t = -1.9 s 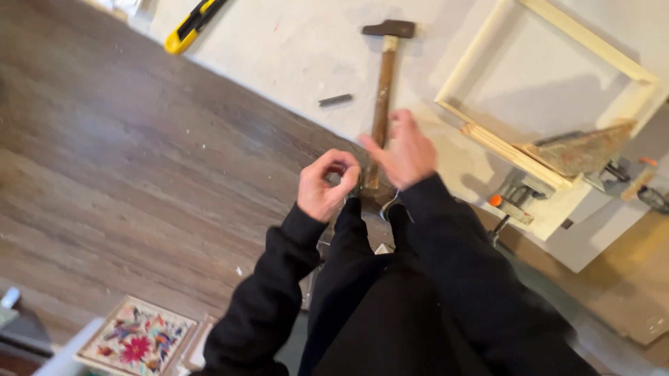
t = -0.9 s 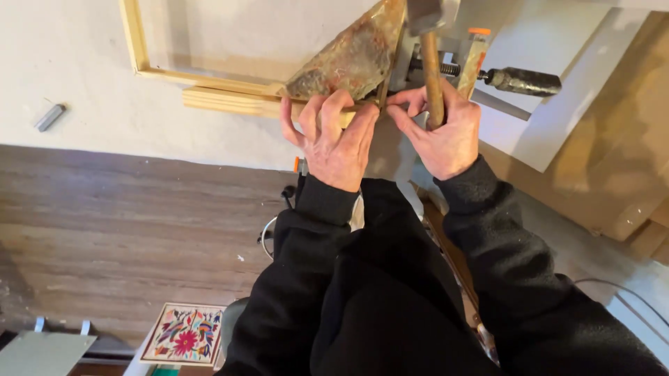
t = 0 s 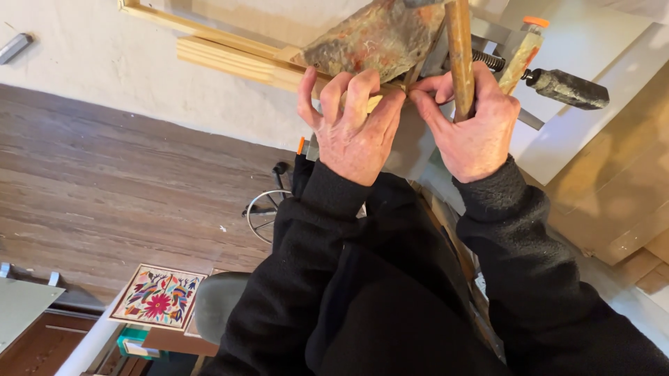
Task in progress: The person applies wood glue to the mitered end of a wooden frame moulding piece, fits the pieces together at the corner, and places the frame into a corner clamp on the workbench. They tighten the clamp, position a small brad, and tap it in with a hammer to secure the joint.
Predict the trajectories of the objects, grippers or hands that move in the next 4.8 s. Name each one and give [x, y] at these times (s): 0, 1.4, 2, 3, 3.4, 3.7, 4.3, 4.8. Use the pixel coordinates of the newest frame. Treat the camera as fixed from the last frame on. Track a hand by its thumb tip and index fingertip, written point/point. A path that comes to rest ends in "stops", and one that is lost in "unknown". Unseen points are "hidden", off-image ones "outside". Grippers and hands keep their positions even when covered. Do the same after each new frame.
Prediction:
hammer with wooden handle: [458, 42] [553, 161] [467, 164] [451, 151] [444, 147] [445, 146] [452, 138] [485, 160]
left hand: [396, 103]/[396, 93] [397, 97]/[396, 89] [392, 93]/[395, 86] [391, 95]/[390, 86] [389, 93]/[387, 88] [390, 94]/[387, 89] [392, 90]/[389, 87] [389, 100]/[383, 68]
right hand: [420, 91]/[447, 94] [496, 186]/[499, 178] [459, 212]/[472, 183] [453, 204]/[465, 173] [449, 203]/[461, 168] [451, 203]/[464, 171] [452, 199]/[462, 170] [480, 215]/[491, 184]

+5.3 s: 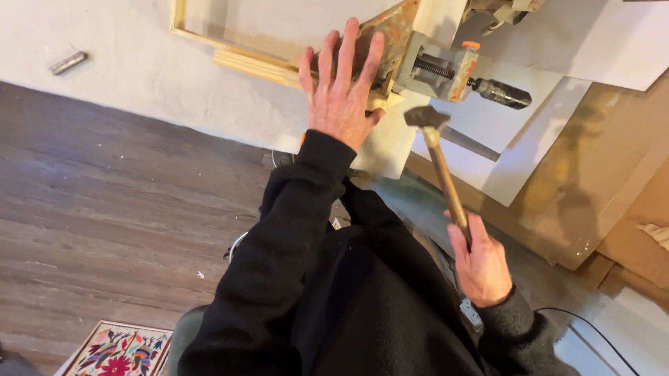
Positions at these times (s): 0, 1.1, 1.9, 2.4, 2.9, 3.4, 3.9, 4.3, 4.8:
hammer with wooden handle: [439, 162] [445, 135] [496, 130] [122, 47] stops
black clamp screw handle: [503, 94] [503, 94] [503, 94] [503, 94] [503, 94] [498, 110] [492, 113] [505, 106] [504, 96]
black clamp screw handle: hidden hidden hidden hidden [314, 208] [320, 207] [323, 222] [314, 218] [313, 228]
left hand: [380, 113]/[378, 34] [377, 107]/[377, 36] [379, 115]/[371, 36] [277, 231]/[263, 243] [329, 214]/[308, 189] [333, 195]/[328, 201] [336, 210]/[320, 231] [330, 212]/[310, 208] [309, 207]/[324, 233]
right hand: [456, 228]/[456, 212] [448, 199]/[451, 189] [476, 205]/[472, 187] [158, 116]/[149, 67] [445, 98]/[458, 78] [471, 113]/[485, 115] [469, 108]/[488, 104] [513, 95]/[498, 138] [492, 111]/[513, 96]

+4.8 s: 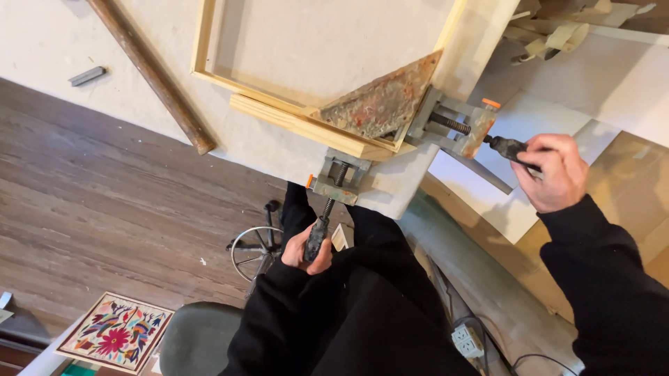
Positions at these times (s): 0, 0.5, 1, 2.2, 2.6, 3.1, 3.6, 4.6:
light wooden picture frame: [326, 47] [326, 47] [326, 47] [320, 59] [312, 38] outside [350, 8] [301, 0]
paint-stained triangular plate: [387, 102] [387, 102] [387, 102] [387, 102] [387, 102] [387, 102] [387, 102] [316, 19]
black clamp screw handle: [517, 153] [518, 155] [488, 130] stops
black clamp screw handle: [315, 240] [313, 242] hidden [298, 221] stops
left hand: [312, 220]/[324, 249] [308, 232]/[320, 235] [363, 163]/[309, 121] [208, 60]/[195, 35] [180, 34]/[181, 14] outside outside [307, 4]/outside
right hand: [506, 156]/[529, 148] [522, 156]/[521, 154] [516, 158]/[561, 129] [435, 45]/[446, 29] [449, 21]/[446, 23] [294, 136]/[319, 120] [192, 67]/[191, 63] [403, 49]/[422, 37]

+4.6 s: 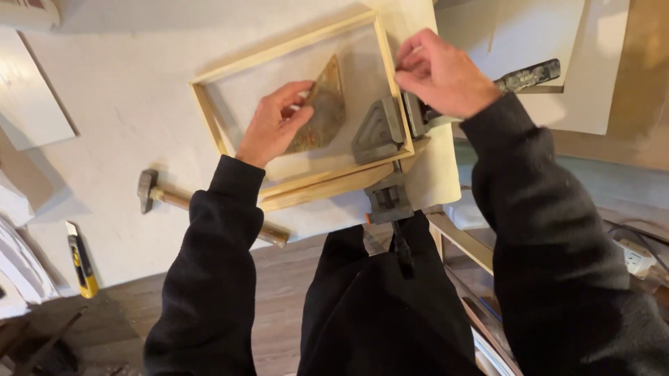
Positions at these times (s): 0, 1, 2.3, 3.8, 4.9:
light wooden picture frame: [305, 110] [294, 99] [283, 120] [287, 101] [287, 101]
paint-stained triangular plate: [322, 110] [369, 123] [357, 153] [366, 123] [370, 113]
short mitered wood strip: [329, 188] [329, 188] [326, 190] [352, 179] [349, 177]
left hand: [310, 107]/[311, 84] [360, 117]/[361, 82] [292, 205]/[308, 176] [337, 197]/[351, 181] [355, 186]/[370, 168]
right hand: [401, 78]/[409, 56] [396, 74]/[393, 31] [364, 163]/[343, 145] [381, 177]/[404, 152] [383, 175]/[379, 132]

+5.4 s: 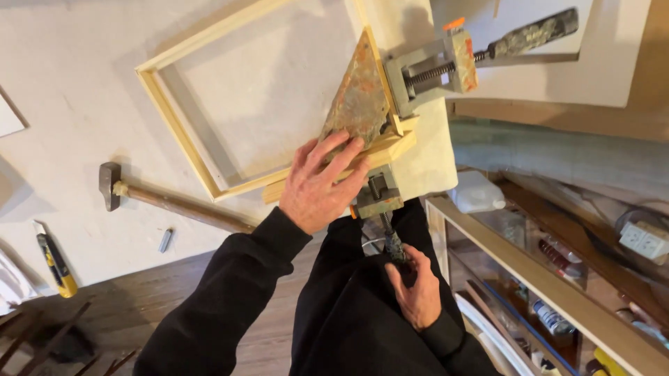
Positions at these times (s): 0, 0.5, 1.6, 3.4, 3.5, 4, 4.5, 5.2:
light wooden picture frame: [272, 94] [272, 94] [272, 94] [266, 118] stops
short mitered wood strip: [345, 167] [341, 170] [339, 166] [322, 196] stops
black clamp screw handle: [535, 33] [535, 33] [535, 33] [535, 33] [530, 51] [516, 103] [507, 101] [502, 96]
black clamp screw handle: [398, 256] [394, 258] [388, 249] [369, 275] stops
left hand: [359, 178]/[364, 161] [357, 175]/[361, 159] [350, 179]/[362, 162] [374, 201]/[382, 170] [372, 198]/[380, 170] [374, 197]/[377, 172] [370, 201]/[373, 175] [370, 197]/[370, 174]
right hand: [389, 269]/[407, 246] [399, 257]/[388, 255] [395, 247]/[379, 244] [357, 55]/outside [385, 89]/outside [509, 98]/[501, 100] [512, 90]/[501, 91] [514, 86]/[507, 105]

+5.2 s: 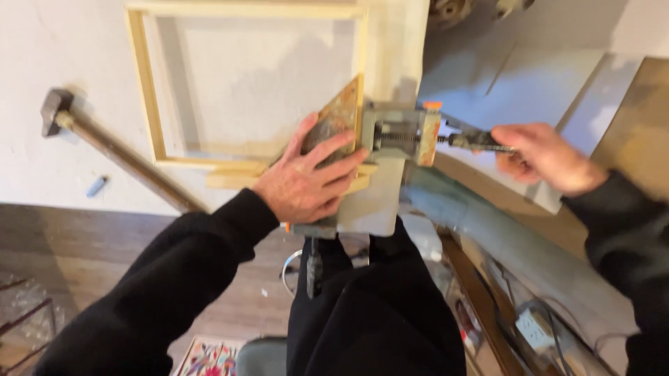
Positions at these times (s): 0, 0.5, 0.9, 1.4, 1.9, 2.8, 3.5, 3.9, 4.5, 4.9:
black clamp screw handle: [314, 274] [314, 274] [314, 274] [322, 271] [332, 264] [332, 272] hidden hidden hidden hidden
left hand: [341, 199]/[348, 177] [337, 199]/[350, 175] [339, 196]/[349, 172] [339, 191]/[352, 162] [343, 189]/[356, 160] [338, 185]/[361, 165] [328, 188]/[357, 161] [240, 181]/[253, 170] stops
right hand: [500, 135]/[488, 150] [453, 141]/[471, 140] [461, 148]/[483, 150] [340, 261]/[307, 263] [318, 253]/[324, 254] [348, 272]/[335, 266] [303, 215]/[354, 200] [305, 214]/[353, 200] [308, 213]/[339, 196] [308, 215]/[343, 195]

